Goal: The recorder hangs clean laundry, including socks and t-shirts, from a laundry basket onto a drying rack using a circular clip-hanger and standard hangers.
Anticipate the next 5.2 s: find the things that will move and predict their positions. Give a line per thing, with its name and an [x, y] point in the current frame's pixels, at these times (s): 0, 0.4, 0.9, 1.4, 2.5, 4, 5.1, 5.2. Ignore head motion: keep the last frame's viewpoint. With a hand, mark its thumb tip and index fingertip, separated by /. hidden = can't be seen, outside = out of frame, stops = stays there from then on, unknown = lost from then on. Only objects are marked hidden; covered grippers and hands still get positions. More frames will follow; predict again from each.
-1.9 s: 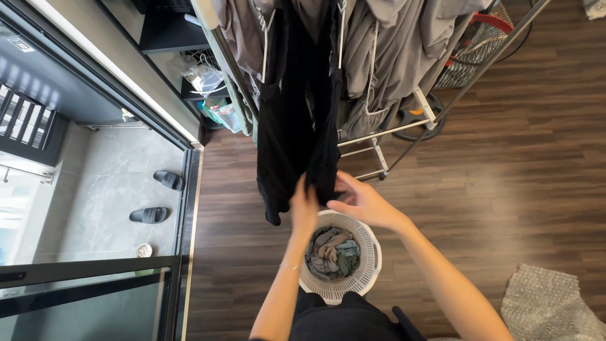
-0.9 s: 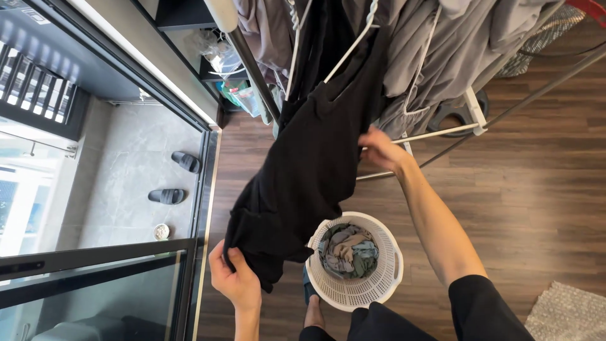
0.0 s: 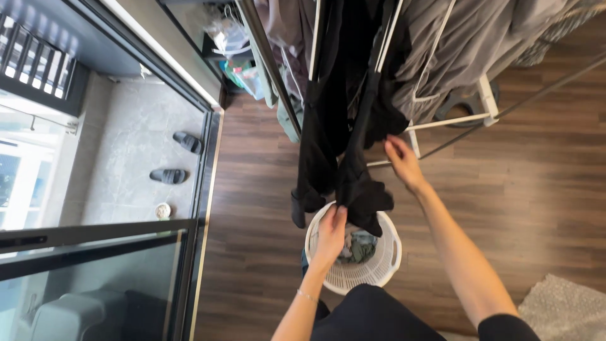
black t-shirt on a white hanger: [367, 142] [361, 154] [308, 155] stops
grey shorts: hidden hidden hidden hidden hidden [337, 249] [354, 252] [356, 252]
bundle of beige, blue and green laundry: [357, 246] [357, 246] [357, 246] [357, 246] [336, 235] [351, 245] [350, 236] [350, 236]
left hand: [339, 211]/[343, 211] [338, 218]/[343, 220] [340, 254]/[337, 247] [358, 238]/[351, 218] [329, 247]/[323, 243] [354, 235]/[354, 230] [332, 249]/[327, 246] [333, 248]/[328, 245]
right hand: [386, 145]/[385, 138] [375, 238]/[374, 229] [366, 270]/[368, 266] [355, 247]/[370, 242] [345, 246]/[349, 244] [345, 255]/[348, 246] [368, 275]/[370, 266] [369, 275]/[373, 265]

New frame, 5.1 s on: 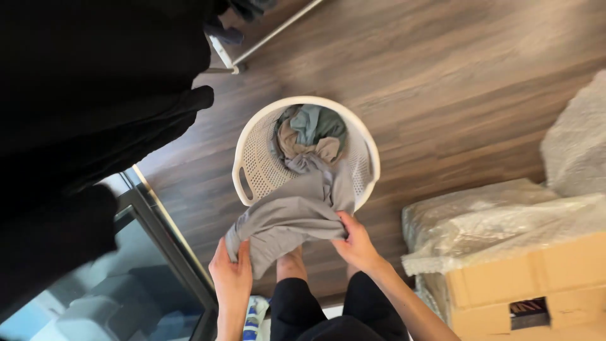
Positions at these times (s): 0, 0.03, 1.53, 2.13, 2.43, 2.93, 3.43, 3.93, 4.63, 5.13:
grey shorts: [294, 213] [294, 216] outside outside outside outside outside outside outside outside
right hand: [327, 233]/[328, 215] [326, 238]/[331, 216] outside unknown

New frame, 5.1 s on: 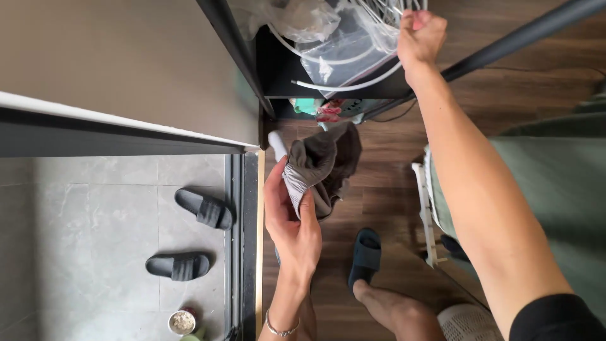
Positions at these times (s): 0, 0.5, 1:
grey shorts: [317, 169] [325, 183] [313, 190]
white wire hanger: [409, 9] [396, 11] [418, 26]
left hand: [305, 190]/[283, 161] [308, 197]/[288, 170] [303, 207]/[282, 179]
right hand: [406, 13]/[412, 18] outside/[407, 7] [451, 20]/[443, 16]

